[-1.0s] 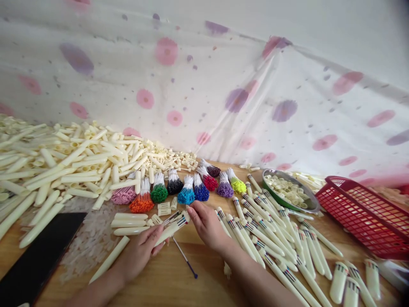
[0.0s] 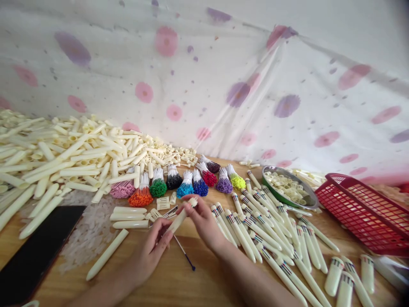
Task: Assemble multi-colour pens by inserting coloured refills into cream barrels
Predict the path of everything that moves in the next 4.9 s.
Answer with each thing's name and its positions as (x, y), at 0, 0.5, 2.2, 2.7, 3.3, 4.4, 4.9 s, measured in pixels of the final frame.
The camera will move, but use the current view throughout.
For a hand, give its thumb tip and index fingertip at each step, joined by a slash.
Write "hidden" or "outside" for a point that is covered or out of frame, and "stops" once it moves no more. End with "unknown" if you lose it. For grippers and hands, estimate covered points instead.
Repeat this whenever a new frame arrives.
cream pen barrel: (131, 224) (131, 224) (131, 224) (129, 225) (166, 203) (155, 230) (158, 232)
left hand: (171, 230)/(173, 232) (167, 227)/(167, 223) unknown
right hand: (188, 202)/(186, 199) (253, 189)/(253, 181) (192, 209)/(187, 200) (142, 230)/(142, 225) (166, 213)/(164, 206) (169, 158)/(171, 154) (183, 216)/(177, 205)

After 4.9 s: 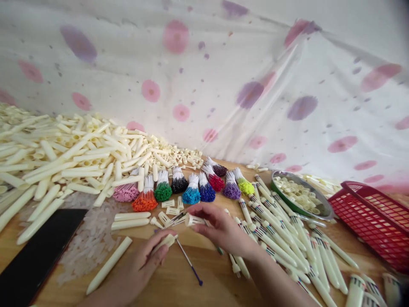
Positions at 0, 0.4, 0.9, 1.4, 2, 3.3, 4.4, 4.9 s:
cream pen barrel: (165, 244) (164, 250) (166, 250) (168, 248) (174, 258) (173, 258) (177, 244) (177, 269)
slotted cream pen top: (194, 221) (179, 243) (183, 238) (183, 239) (185, 244) (185, 240) hidden (186, 249)
left hand: (167, 245)/(175, 234) (168, 250)/(177, 233) (171, 251)/(178, 233) (171, 251)/(179, 237) (178, 253)/(181, 257) (179, 245)/(180, 262) (180, 246)/(182, 249) (182, 250)/(174, 275)
right hand: (191, 225)/(185, 213) (188, 244)/(172, 240) (185, 245)/(181, 226) (181, 242)/(184, 236) (181, 240)/(194, 245) (181, 239)/(178, 234) (181, 219)/(186, 235) (184, 228)/(192, 242)

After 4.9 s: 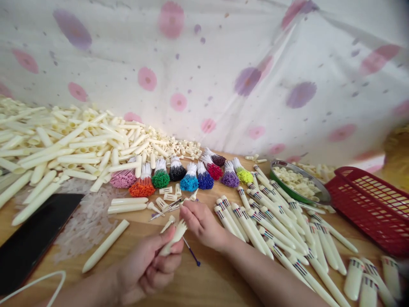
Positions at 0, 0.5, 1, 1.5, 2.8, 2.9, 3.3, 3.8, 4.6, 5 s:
cream pen barrel: (171, 242) (174, 226) (172, 243) (172, 240) (173, 238) (172, 238) (176, 237) (171, 226) (171, 238) (171, 215)
slotted cream pen top: (181, 228) (181, 219) (183, 228) (183, 226) (182, 224) (182, 224) (183, 224) (179, 215) (181, 210) (182, 207)
left hand: (177, 227)/(170, 252) (183, 227)/(175, 239) (175, 228)/(166, 254) (177, 224)/(170, 251) (183, 223)/(173, 246) (180, 223)/(173, 246) (182, 227)/(176, 248) (180, 219)/(171, 236) (175, 246)/(166, 251) (173, 219)/(173, 217)
right hand: (180, 208)/(188, 221) (178, 201)/(187, 216) (183, 208)/(189, 222) (181, 204)/(188, 219) (179, 203)/(187, 217) (179, 203)/(187, 218) (179, 203)/(187, 217) (180, 211)/(179, 211) (180, 228)/(183, 228) (184, 208)/(186, 209)

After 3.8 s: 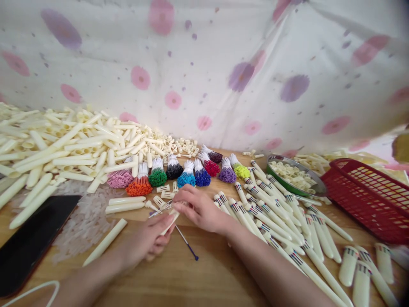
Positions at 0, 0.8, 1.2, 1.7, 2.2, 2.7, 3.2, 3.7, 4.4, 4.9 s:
cream pen barrel: (168, 223) (169, 235) (168, 212) (172, 212) (172, 210) (168, 212) (175, 218) (176, 224) (130, 212) (105, 216)
slotted cream pen top: (176, 212) (178, 207) (180, 205) (184, 209) (184, 207) (181, 205) (183, 212) (166, 207) (135, 198) (99, 190)
left hand: (177, 216)/(168, 233) (173, 243)/(164, 248) (170, 217)/(171, 215) (173, 213)/(168, 217) (175, 213)/(171, 218) (178, 215)/(172, 223) (173, 221)/(170, 225) (177, 227)/(176, 236) (139, 211)/(139, 211) (108, 195)/(112, 202)
right hand: (177, 208)/(176, 209) (178, 225)/(181, 225) (182, 206)/(184, 206) (183, 215)/(188, 212) unknown

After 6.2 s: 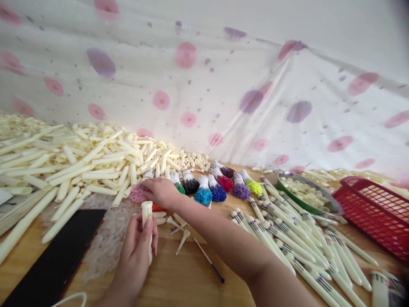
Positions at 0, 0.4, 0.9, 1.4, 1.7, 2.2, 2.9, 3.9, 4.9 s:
cream pen barrel: (148, 234) (149, 234) (138, 217) (158, 220) (171, 238) (172, 241) (172, 241) (176, 244) (180, 256)
slotted cream pen top: (147, 210) (147, 208) (134, 195) (166, 208) (183, 226) (185, 230) (185, 231) (186, 236) (191, 261)
pink-tipped refill: hidden hidden hidden (186, 186) (201, 212) (195, 218) (193, 223) hidden hidden
teal tweezers: (236, 244) (236, 244) (236, 244) (236, 244) (236, 244) hidden hidden (219, 224) (214, 251)
left hand: (153, 216)/(155, 229) (153, 213)/(155, 226) (141, 195)/(144, 196) (167, 218)/(163, 214) (180, 239)/(176, 236) (180, 242)/(178, 240) (179, 241)/(177, 239) (181, 247)/(181, 240) (180, 260)/(191, 245)
right hand: (139, 194)/(140, 188) (144, 183)/(146, 179) (143, 190)/(144, 193) (203, 174)/(201, 176) (216, 201)/(213, 203) (202, 210)/(201, 209) (195, 219)/(196, 226) (223, 226)/(224, 227) (231, 252)/(219, 249)

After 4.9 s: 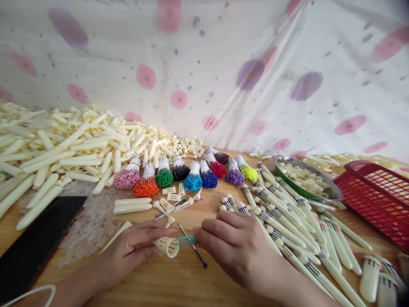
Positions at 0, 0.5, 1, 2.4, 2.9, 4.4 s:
cream pen barrel: (158, 243) (160, 243) (161, 240) (142, 220) (132, 224) (155, 225)
slotted cream pen top: (170, 247) (171, 247) (172, 244) (149, 207) (130, 199) (170, 222)
left hand: (158, 246)/(171, 232) (160, 246)/(172, 232) (159, 241)/(173, 227) (153, 219)/(145, 215) (144, 206)/(136, 203) (156, 231)/(167, 213)
right hand: (205, 242)/(194, 238) (201, 242)/(191, 238) (199, 237)/(191, 240) (192, 208)/(196, 207) (148, 191)/(149, 187) (204, 212)/(213, 217)

